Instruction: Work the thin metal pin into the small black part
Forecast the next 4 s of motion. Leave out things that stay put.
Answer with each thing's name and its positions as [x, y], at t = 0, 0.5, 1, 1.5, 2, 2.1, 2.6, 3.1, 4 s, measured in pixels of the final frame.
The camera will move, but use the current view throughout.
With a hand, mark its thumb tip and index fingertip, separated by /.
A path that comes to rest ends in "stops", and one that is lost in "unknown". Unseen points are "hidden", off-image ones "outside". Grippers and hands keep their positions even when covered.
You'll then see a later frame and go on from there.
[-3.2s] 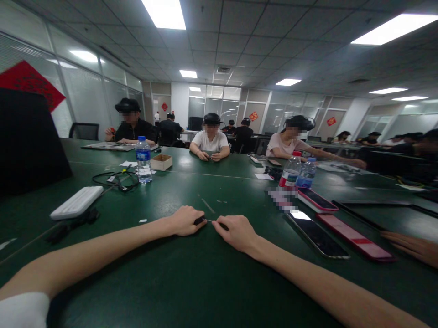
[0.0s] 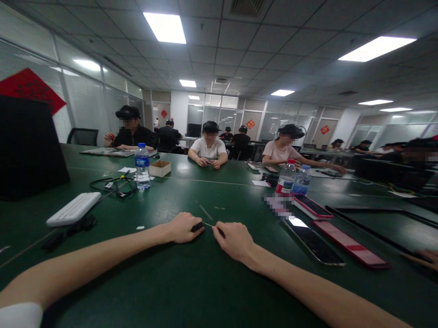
thin metal pin tool: [211, 226] [211, 228] [211, 229] [211, 229] [207, 237] [209, 231] [209, 229] [214, 225] [212, 223]
left hand: [203, 229]/[197, 230] [203, 228]/[196, 229] [202, 229]/[197, 229] [202, 230]/[197, 230] [204, 227]/[199, 226] [204, 228]/[202, 223] [204, 232]/[203, 225] [203, 233]/[204, 221] [201, 223]/[199, 218]
right hand: [214, 228]/[218, 234] [213, 230]/[217, 237] [214, 232]/[217, 236] [215, 231]/[217, 236] [210, 240]/[212, 244] [212, 233]/[213, 238] [213, 230]/[215, 236] [216, 226]/[218, 233] [215, 226]/[216, 230]

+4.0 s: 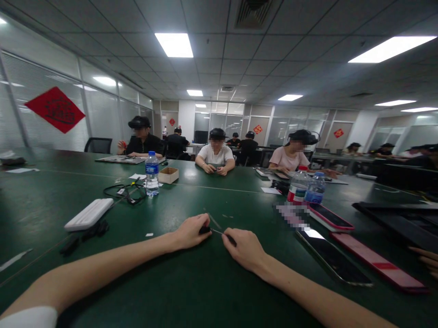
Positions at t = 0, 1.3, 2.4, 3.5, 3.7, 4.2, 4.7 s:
left hand: [209, 233]/[207, 228] [211, 235]/[209, 228] [210, 234]/[209, 228] [213, 235]/[206, 237] [213, 235]/[206, 237] stops

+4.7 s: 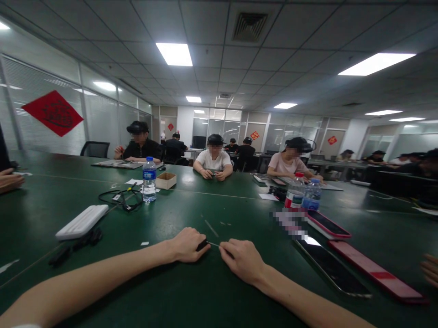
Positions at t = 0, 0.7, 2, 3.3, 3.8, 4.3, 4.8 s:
thin metal pin tool: [218, 245] [217, 245] [218, 243] [217, 245] [218, 245] [217, 246] [202, 277]
right hand: [222, 248]/[221, 252] [222, 248]/[220, 250] [222, 246]/[223, 251] [221, 246]/[224, 252] [221, 247]/[224, 254] [221, 249]/[225, 255] [213, 274]/[216, 277]

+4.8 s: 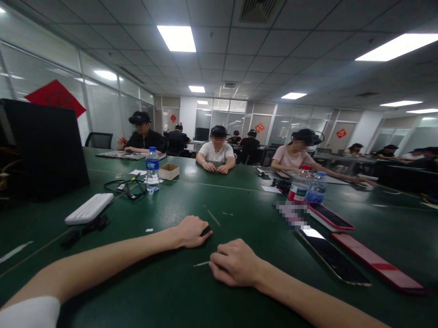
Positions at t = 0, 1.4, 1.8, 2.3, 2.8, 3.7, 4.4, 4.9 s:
thin metal pin tool: [205, 263] [218, 237] stops
right hand: [215, 261]/[219, 264] [221, 238]/[224, 244] [222, 237]/[224, 243] [222, 237]/[224, 242] [222, 238]/[223, 244] [223, 236]/[221, 238] [222, 237]/[223, 241] [221, 238]/[223, 241]

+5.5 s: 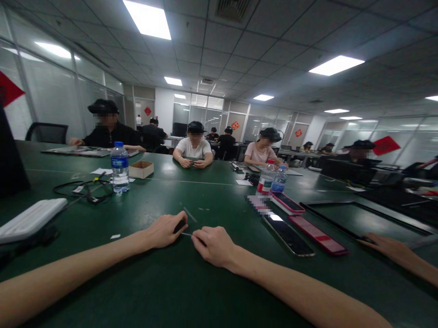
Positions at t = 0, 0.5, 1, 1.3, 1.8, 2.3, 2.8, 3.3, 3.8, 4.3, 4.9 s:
thin metal pin tool: [190, 235] [192, 231] [192, 231] [192, 231] [193, 230] [194, 229] [195, 229] [199, 225] [198, 227] [200, 224] [200, 222]
left hand: [187, 226]/[186, 223] [185, 232]/[187, 220] [186, 233]/[189, 221] [185, 235]/[189, 221] [185, 236]/[189, 223] [185, 230]/[191, 220] [186, 227]/[188, 223] stops
right hand: [194, 238]/[195, 240] [194, 234]/[197, 238] [195, 234]/[197, 236] [195, 234]/[197, 237] [195, 233]/[197, 237] [196, 232]/[198, 235] [197, 233]/[198, 235] [203, 227]/[205, 229] [202, 230]/[203, 231] [202, 227]/[206, 230] [202, 226]/[204, 228]

